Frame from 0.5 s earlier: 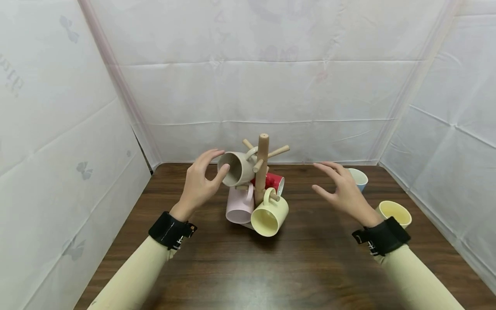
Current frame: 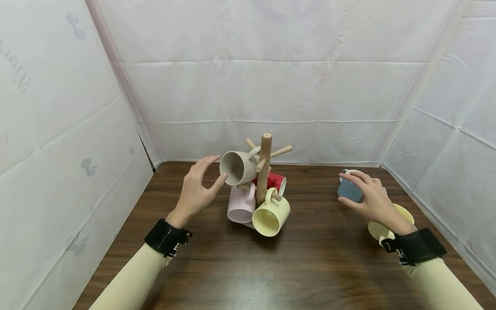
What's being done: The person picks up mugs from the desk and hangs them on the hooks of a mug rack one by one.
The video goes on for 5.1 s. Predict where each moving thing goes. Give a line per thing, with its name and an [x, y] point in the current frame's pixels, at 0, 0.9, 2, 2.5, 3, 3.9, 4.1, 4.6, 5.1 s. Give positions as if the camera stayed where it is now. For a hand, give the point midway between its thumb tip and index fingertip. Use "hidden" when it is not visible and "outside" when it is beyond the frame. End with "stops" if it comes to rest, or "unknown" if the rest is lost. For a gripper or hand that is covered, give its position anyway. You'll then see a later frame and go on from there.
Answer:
pale yellow mug: [389, 224] [389, 224] [388, 224] [386, 223] [384, 223] [355, 202] [347, 198] [330, 193] [316, 192]
left hand: [215, 167] [210, 176] [207, 185] unknown
right hand: [336, 188] [364, 206] [373, 215] [373, 215] [373, 215] [354, 197] [347, 194] [321, 188] [304, 186]

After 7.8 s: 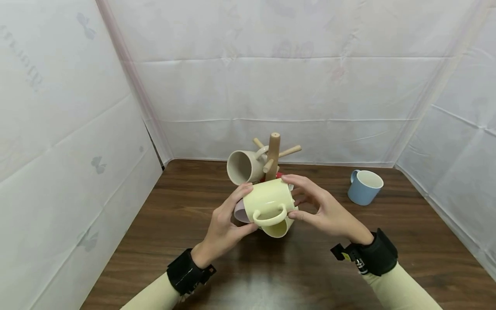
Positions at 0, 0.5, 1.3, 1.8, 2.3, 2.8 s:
pale yellow mug: [268, 201] [269, 197] [272, 192] [270, 191] stops
left hand: [249, 207] [250, 202] [252, 194] [251, 192] [250, 189] [254, 189]
right hand: [281, 197] [282, 192] [283, 183] [282, 179] stops

